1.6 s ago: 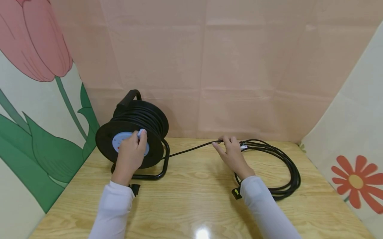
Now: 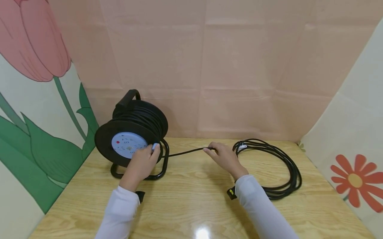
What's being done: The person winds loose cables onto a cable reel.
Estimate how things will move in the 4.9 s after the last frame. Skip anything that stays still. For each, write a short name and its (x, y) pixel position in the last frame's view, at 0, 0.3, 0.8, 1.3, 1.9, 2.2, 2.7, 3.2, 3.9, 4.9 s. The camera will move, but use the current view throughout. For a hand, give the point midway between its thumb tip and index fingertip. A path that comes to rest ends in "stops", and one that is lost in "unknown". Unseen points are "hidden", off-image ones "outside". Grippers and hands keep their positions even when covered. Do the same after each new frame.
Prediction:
left hand: (168, 150) (169, 151) (170, 152) (170, 154) (169, 154) (168, 155) (167, 158) (167, 159) (163, 166) (155, 172)
right hand: (215, 151) (213, 154) (209, 159) (219, 165) (235, 160) (248, 165) (261, 173) (267, 168) (270, 162) (269, 159)

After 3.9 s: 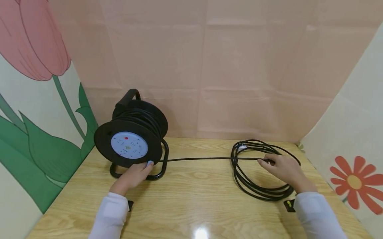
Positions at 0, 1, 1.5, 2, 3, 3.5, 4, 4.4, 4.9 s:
left hand: (163, 166) (154, 172) (152, 172) (149, 173) (145, 173) (144, 173) (142, 173) (139, 173) (136, 171)
right hand: (270, 162) (269, 159) (268, 162) (267, 159) (266, 160) (263, 157) (260, 159) (257, 160) (253, 162)

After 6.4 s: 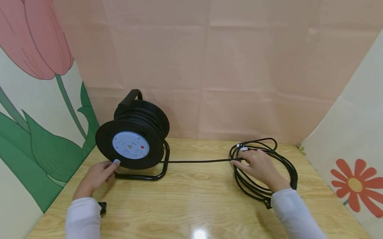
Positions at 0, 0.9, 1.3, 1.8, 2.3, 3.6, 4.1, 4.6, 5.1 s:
left hand: (127, 167) (122, 164) (120, 162) (116, 157) (113, 153) (109, 144) (111, 137) (115, 131) (121, 129)
right hand: (245, 163) (244, 162) (243, 162) (237, 158) (235, 161) (247, 156) (242, 156) (239, 156) (235, 154)

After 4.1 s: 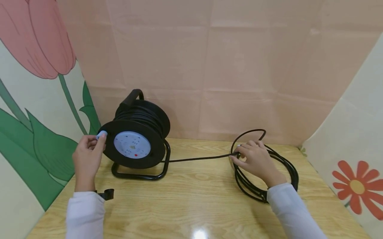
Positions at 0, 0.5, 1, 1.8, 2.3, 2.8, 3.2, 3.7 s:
left hand: (112, 136) (116, 131) (122, 129) (140, 129) (146, 133) (152, 136) (157, 139) (161, 143)
right hand: (243, 157) (240, 157) (236, 154) (230, 157) (230, 155) (226, 159) stops

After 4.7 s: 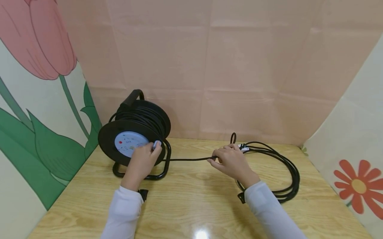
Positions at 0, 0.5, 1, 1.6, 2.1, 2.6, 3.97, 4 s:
left hand: (167, 149) (169, 153) (170, 157) (168, 166) (167, 168) (166, 170) (158, 173) (158, 173)
right hand: (221, 160) (220, 160) (217, 161) (211, 163) (205, 163) (201, 163) (194, 164) (194, 164)

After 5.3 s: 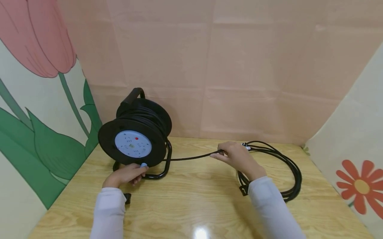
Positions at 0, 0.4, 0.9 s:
right hand: (227, 157) (250, 153) (259, 156)

